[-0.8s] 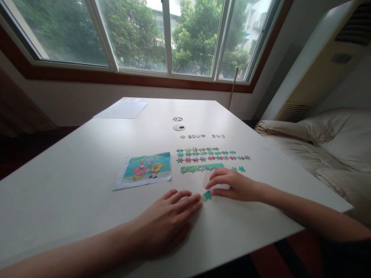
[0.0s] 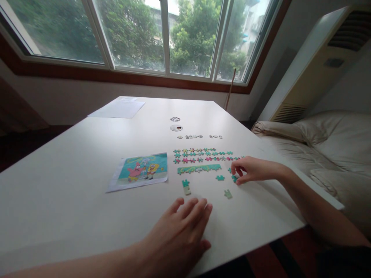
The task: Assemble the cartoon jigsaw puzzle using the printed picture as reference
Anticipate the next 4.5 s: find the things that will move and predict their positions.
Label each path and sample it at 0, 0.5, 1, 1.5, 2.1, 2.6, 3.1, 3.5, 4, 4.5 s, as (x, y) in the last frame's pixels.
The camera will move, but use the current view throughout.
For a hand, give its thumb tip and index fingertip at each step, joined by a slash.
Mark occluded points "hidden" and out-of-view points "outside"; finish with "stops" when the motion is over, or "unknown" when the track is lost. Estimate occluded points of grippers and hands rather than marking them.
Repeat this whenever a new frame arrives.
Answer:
pale green corner puzzle piece: (187, 192) (187, 192) (187, 192) (187, 192) (187, 192) (187, 192) (187, 192) (187, 192) (192, 198) (197, 201)
teal puzzle piece: (185, 184) (185, 184) (185, 184) (185, 184) (185, 184) (185, 184) (185, 184) (185, 184) (191, 190) (197, 194)
teal puzzle piece: (235, 178) (236, 177) (224, 176) (226, 190) stops
teal puzzle piece: (241, 181) (241, 181) (241, 181) (241, 181) (241, 181) (241, 181) (240, 180) (240, 183) (219, 175) (196, 187)
left hand: (209, 240)/(213, 208) (241, 233)/(238, 207) (233, 238)/(236, 215) (233, 238)/(236, 216) (233, 238)/(236, 215) (232, 239)/(235, 216) (231, 238)/(235, 217) (217, 225)/(219, 209) (183, 217)/(192, 201) (186, 226)/(200, 209)
right hand: (238, 185)/(235, 177) (237, 183)/(237, 176) (226, 177)/(227, 174) (226, 189)/(225, 187) (225, 187)/(225, 187) (243, 174)/(243, 174) (243, 184)/(243, 180) (242, 188)/(243, 184) (223, 177)/(219, 174) (196, 192)/(196, 188)

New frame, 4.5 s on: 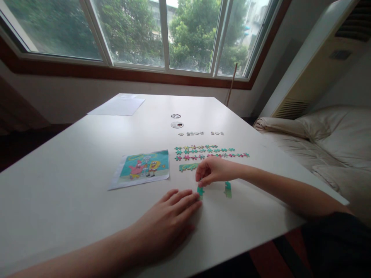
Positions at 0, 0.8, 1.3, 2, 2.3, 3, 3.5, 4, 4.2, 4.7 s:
pale green corner puzzle piece: (201, 198) (200, 198) hidden hidden hidden hidden hidden hidden (198, 207) (190, 206)
teal puzzle piece: (201, 191) (199, 191) (198, 192) (198, 193) (198, 194) (198, 195) (198, 195) (197, 195) (197, 196) (188, 196)
teal puzzle piece: (200, 184) (199, 182) (196, 184) (196, 186) (197, 186) (196, 187) (196, 187) (195, 187) (194, 187) (187, 187)
teal puzzle piece: (234, 167) (234, 167) (234, 167) (224, 167) (203, 174) (195, 179) (195, 181) (194, 180) (194, 181) (186, 180)
left hand: (190, 223)/(204, 207) (190, 222)/(204, 207) (188, 221)/(202, 203) (189, 221)/(202, 203) (188, 222)/(202, 204) (188, 223)/(201, 204) (188, 222)/(202, 204) (189, 223)/(202, 205) (189, 224)/(202, 207) (168, 176)/(176, 169)
right hand: (199, 189)/(199, 185) (219, 161)/(219, 161) (237, 167)/(235, 163) (226, 169)/(225, 167) (208, 178)/(202, 175) (195, 180)/(191, 175) (195, 177)/(194, 174) (201, 180)/(200, 181) (200, 179)/(199, 181) (192, 178)/(192, 179)

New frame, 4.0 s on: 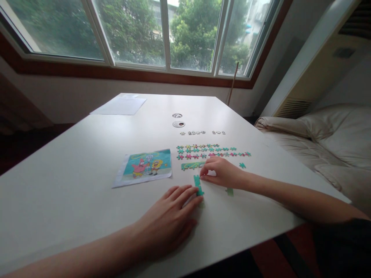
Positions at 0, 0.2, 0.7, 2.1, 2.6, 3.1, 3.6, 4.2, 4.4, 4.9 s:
long green assembled puzzle strip: (197, 165) (197, 165) (197, 165) (187, 167) (203, 164) stops
pale green corner puzzle piece: hidden (201, 205) (192, 203) (186, 196) stops
teal puzzle piece: (200, 192) (200, 194) (191, 194) (185, 187) stops
teal puzzle piece: (198, 185) (197, 185) (190, 185) (184, 181) stops
teal puzzle piece: (197, 178) (196, 179) (189, 178) (184, 175) stops
teal puzzle piece: (242, 165) (242, 165) (242, 165) (242, 165) (242, 165) (242, 165) (242, 165) (229, 174) (226, 180) (226, 181)
left hand: (192, 219)/(205, 202) (192, 221)/(205, 204) (171, 174)/(179, 167) (170, 175)/(181, 172) (186, 196)/(195, 190) (233, 210)/(237, 201) (230, 213)/(235, 205) (231, 215)/(235, 210) stops
right hand: (203, 178)/(203, 179) (203, 177)/(202, 179) (195, 176)/(194, 178) (191, 171)/(188, 172) (235, 161)/(233, 163) (227, 171)/(227, 170) (245, 170)/(243, 165) (231, 176)/(229, 173) (229, 181)/(225, 178) (226, 182)/(225, 180)

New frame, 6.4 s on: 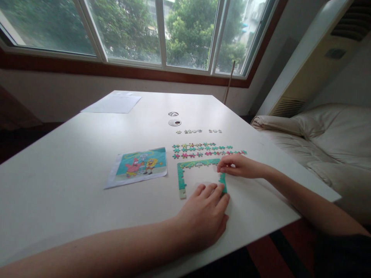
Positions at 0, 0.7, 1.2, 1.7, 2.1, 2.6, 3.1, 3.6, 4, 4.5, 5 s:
printed cartoon picture: (139, 167) (139, 167) (139, 167) (139, 167) (139, 167) (139, 167) (139, 167) (139, 167) (139, 167) (136, 183) (126, 181)
long green assembled puzzle strip: (198, 163) (198, 163) (209, 162) (206, 162) (206, 162) (206, 162) (198, 162) stops
pale green corner puzzle piece: hidden hidden (226, 195) (228, 186) stops
teal puzzle piece: hidden hidden (225, 187) (226, 180) (226, 178) (226, 179) (227, 179) hidden hidden hidden hidden
teal puzzle piece: (223, 181) (222, 182) (223, 180) (224, 174) (224, 173) (224, 174) (224, 173) hidden hidden hidden hidden
left hand: (227, 217)/(230, 199) (227, 217)/(229, 199) (202, 172)/(204, 166) (200, 173)/(201, 168) (200, 173)/(201, 168) (200, 174)/(200, 169) (175, 184)/(176, 168) (176, 199)/(179, 174) (129, 159)/(128, 148) (117, 182)/(123, 166) (115, 173)/(119, 158)
right hand: (221, 171)/(219, 173) (222, 176)/(222, 172) (225, 180)/(224, 172) (224, 171)/(224, 165) (223, 170)/(222, 164) (223, 170)/(221, 167) (228, 173)/(218, 158) (230, 186)/(216, 159) unknown

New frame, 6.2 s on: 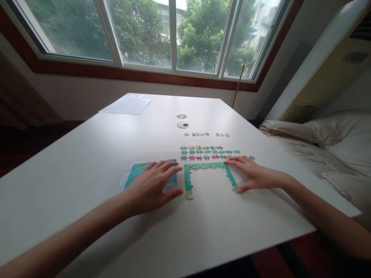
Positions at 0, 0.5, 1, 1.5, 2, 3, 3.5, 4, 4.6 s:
printed cartoon picture: (148, 176) (148, 176) (148, 176) (148, 176) (149, 176) (147, 169) stops
left hand: (180, 189)/(182, 170) (187, 198)/(190, 175) (187, 198)/(190, 175) (166, 188)/(173, 165) (126, 186)/(136, 161) (128, 176)/(134, 155) (127, 179)/(134, 156) (167, 184)/(172, 170) (177, 199)/(187, 185)

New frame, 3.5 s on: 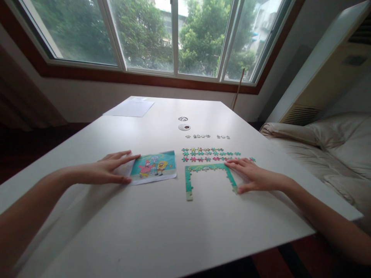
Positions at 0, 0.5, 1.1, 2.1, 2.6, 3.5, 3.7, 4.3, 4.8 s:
grey-green puzzle piece: (228, 137) (228, 137) (228, 137) (228, 137) (230, 135) (238, 165) stops
left hand: (131, 177)/(137, 156) (169, 183)/(173, 169) (179, 197)/(188, 184) stops
right hand: (239, 193)/(224, 165) (238, 193)/(225, 164) (238, 193)/(224, 166) (233, 140)/(229, 137) (229, 138)/(228, 136) (237, 166)/(236, 165) (236, 165)/(236, 165) (236, 155)/(237, 156) (224, 136)/(223, 135)

